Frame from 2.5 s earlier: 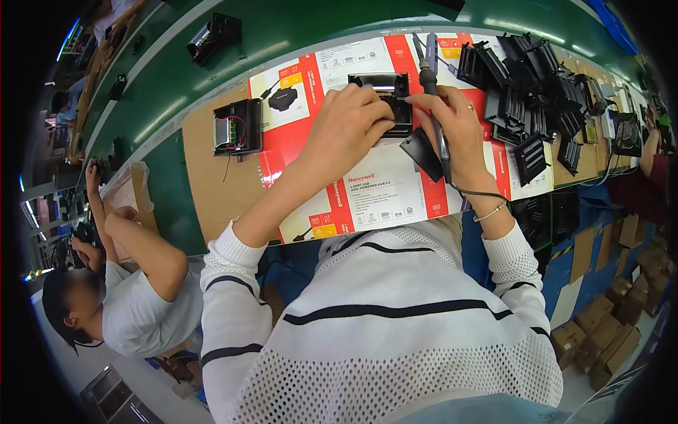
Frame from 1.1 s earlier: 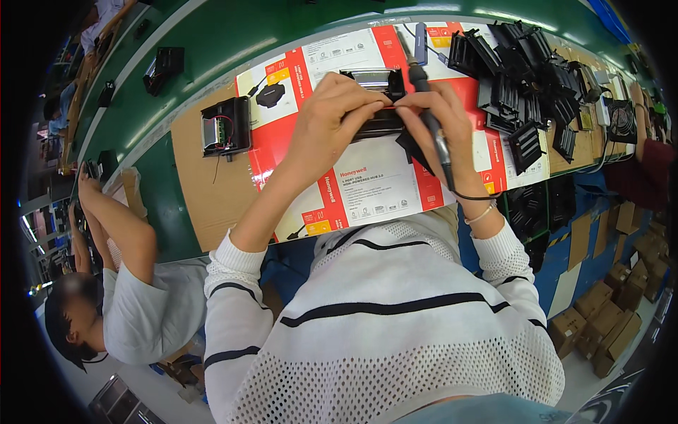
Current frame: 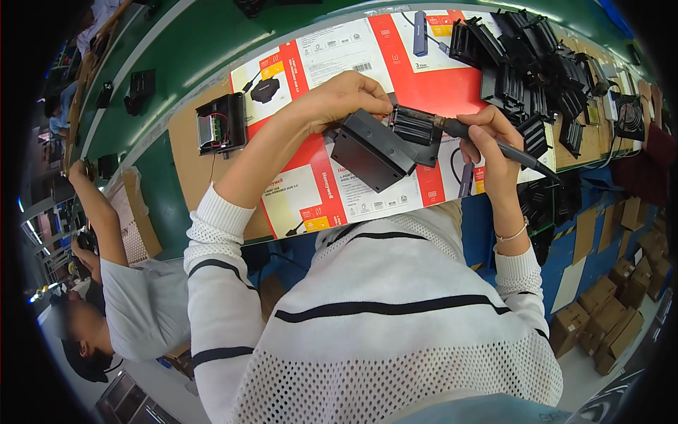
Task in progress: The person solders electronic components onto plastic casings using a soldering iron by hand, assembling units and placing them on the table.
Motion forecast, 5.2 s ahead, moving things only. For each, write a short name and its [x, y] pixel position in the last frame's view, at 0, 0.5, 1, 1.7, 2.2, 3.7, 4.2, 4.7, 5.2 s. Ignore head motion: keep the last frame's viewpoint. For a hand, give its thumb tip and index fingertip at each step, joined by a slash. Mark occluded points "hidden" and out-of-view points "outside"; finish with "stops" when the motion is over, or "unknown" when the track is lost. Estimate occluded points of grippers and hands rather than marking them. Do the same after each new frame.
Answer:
soldering iron: [482, 139] [486, 129] [485, 121] [471, 147] [475, 145] [481, 134] [481, 133] [490, 134] [470, 140]
right hand: [475, 130]/[462, 123] [468, 119]/[457, 115] [465, 115]/[456, 115] [462, 150]/[450, 143] [464, 149]/[452, 134] [469, 124]/[461, 124] [470, 120]/[462, 124] [481, 120]/[471, 120] [453, 131]/[450, 124]

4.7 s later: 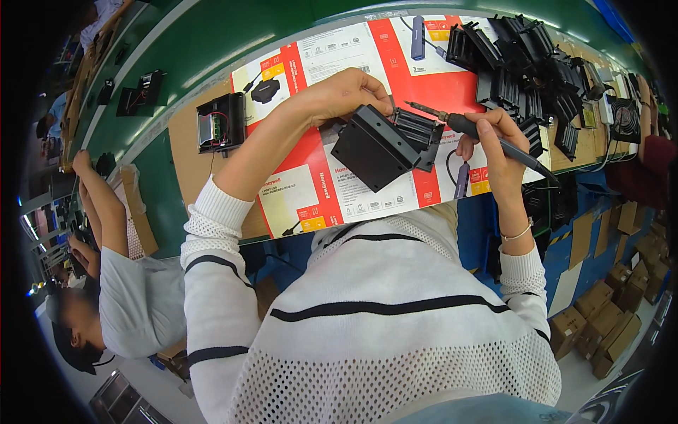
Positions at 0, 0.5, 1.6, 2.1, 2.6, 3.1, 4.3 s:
soldering iron: [485, 136] [466, 142] [419, 126] [440, 124] [435, 122] [475, 145] [482, 163]
black plastic casing with wires: [373, 147] [375, 149] [374, 149] [381, 145] [395, 141] [373, 141] [393, 149]
black battery holder panel: [418, 139] [418, 139] [409, 134] [412, 129] [406, 110] [404, 112] [414, 118]
right hand: [477, 122]/[467, 122] [449, 133]/[446, 126] [402, 130]/[402, 119] [418, 142]/[421, 117] [411, 148]/[416, 110] [447, 152]/[454, 125] [476, 148]/[463, 141]

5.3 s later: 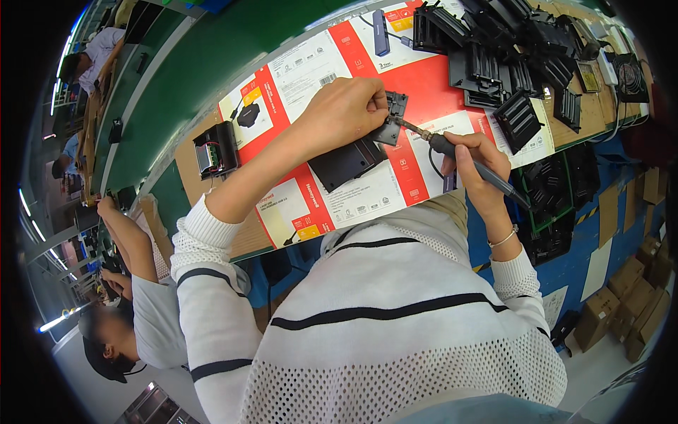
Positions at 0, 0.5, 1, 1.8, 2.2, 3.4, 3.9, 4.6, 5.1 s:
soldering iron: [466, 160] [467, 155] [525, 134] [409, 123] [368, 114] [355, 102] [389, 111] [448, 111] [437, 106]
black plastic casing with wires: [345, 159] [347, 159] [258, 22] [151, 94] stops
black plastic casing with wires: [216, 151] [216, 151] [216, 151] [235, 136] [272, 119] [288, 131] [307, 178] [322, 164] [324, 164]
black battery holder panel: [390, 117] [387, 121] [239, 10] [194, 53] hidden hidden hidden hidden hidden
black battery holder panel: [518, 122] [518, 122] [511, 115] [384, 121] [358, 126] hidden [371, 133] [377, 126] [377, 126]
left hand: [378, 112]/[372, 114] [374, 114]/[368, 114] [219, 14]/[215, 6] [277, 125]/[269, 108] [267, 105]/[263, 99] [314, 125]/[318, 119] [331, 136]/[333, 139] [348, 117]/[347, 121] [349, 118]/[348, 121]
right hand: [453, 152]/[446, 138] [456, 154]/[449, 136] [501, 128]/[522, 105] [397, 139]/[388, 110] [356, 134]/[341, 114] [329, 121]/[330, 111] [390, 131]/[368, 113] [434, 108]/[424, 109] [418, 104]/[411, 107]

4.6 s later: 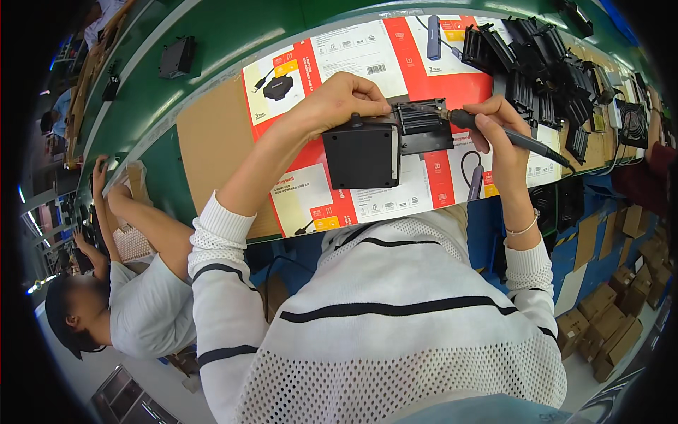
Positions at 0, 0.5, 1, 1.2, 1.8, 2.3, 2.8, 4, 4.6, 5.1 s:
soldering iron: [489, 127] [483, 120] [481, 117] [481, 117] [482, 117] [483, 118] [485, 110] [490, 165] [481, 167] [469, 180]
black plastic casing with wires: [362, 154] [363, 154] [364, 154] [364, 154] [365, 155] [365, 155] [365, 152] [377, 159] [377, 163] [375, 164]
left hand: [387, 111]/[383, 115] [387, 112]/[383, 115] [388, 111]/[384, 114] [387, 110]/[384, 114] [388, 112]/[384, 113] [388, 110]/[384, 114] [388, 110]/[384, 114] [405, 108]/[399, 110] stops
right hand: [477, 122]/[468, 120] [466, 115]/[457, 115] [460, 116]/[452, 115] [461, 121]/[452, 115] [464, 120]/[455, 116] [466, 123]/[456, 116] [463, 115]/[454, 105] [484, 160]/[478, 147] [471, 162]/[466, 148] [461, 177]/[458, 164]

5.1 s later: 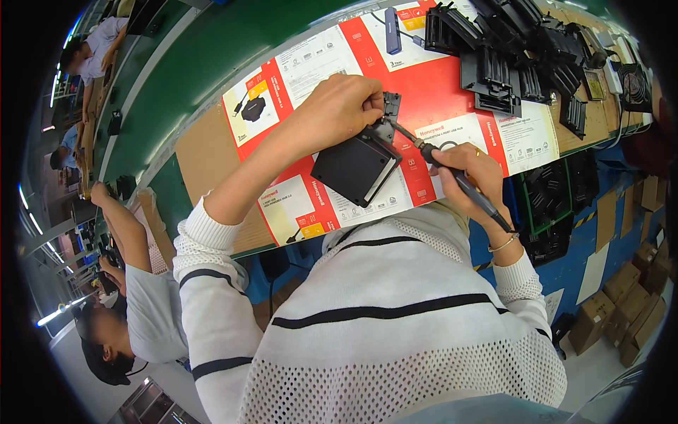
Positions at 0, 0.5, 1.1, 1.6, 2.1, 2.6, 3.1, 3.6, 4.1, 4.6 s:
soldering iron: [450, 172] [466, 170] [605, 149] [603, 140] [618, 138] [610, 139] [616, 134] [615, 149] [605, 150] [608, 152]
black plastic casing with wires: [355, 167] [350, 160] outside outside stops
black battery holder panel: [386, 114] [388, 111] outside outside outside outside outside outside hidden hidden
left hand: [374, 112]/[368, 113] [364, 111]/[351, 111] [165, 68]/[164, 62] [215, 78]/[209, 67] [230, 69]/[225, 57] [238, 71]/[235, 59] [245, 75]/[240, 62] unknown
right hand: [441, 170]/[435, 157] [452, 166]/[449, 145] [605, 138]/[606, 129] [601, 127]/[599, 123] [620, 127]/[611, 125] [606, 129]/[609, 124] [621, 126]/[609, 118] [621, 148]/[613, 141] [611, 150]/[604, 139] [613, 155]/[609, 142]

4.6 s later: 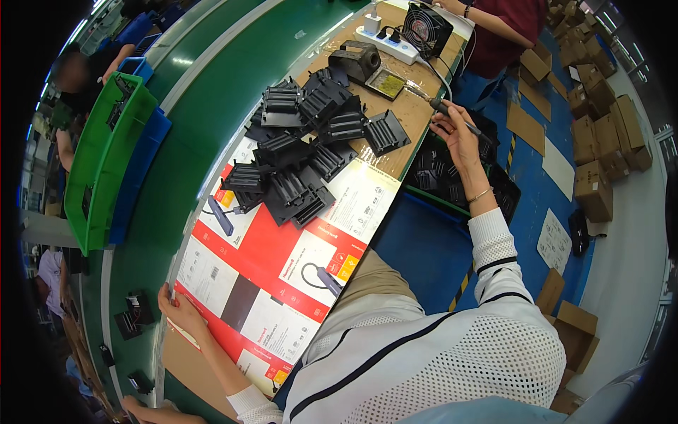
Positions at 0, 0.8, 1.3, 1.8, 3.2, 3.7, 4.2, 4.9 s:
soldering iron: [449, 112] [441, 121] [435, 125] [437, 126] [444, 116] [444, 117] [444, 117] [432, 114]
right hand: [454, 109]/[444, 103] [436, 122]/[431, 112] [428, 127]/[426, 115] [428, 126]/[426, 114] [452, 113]/[438, 108] [452, 113]/[438, 109] [455, 113]/[442, 108] [426, 112]/[415, 109]

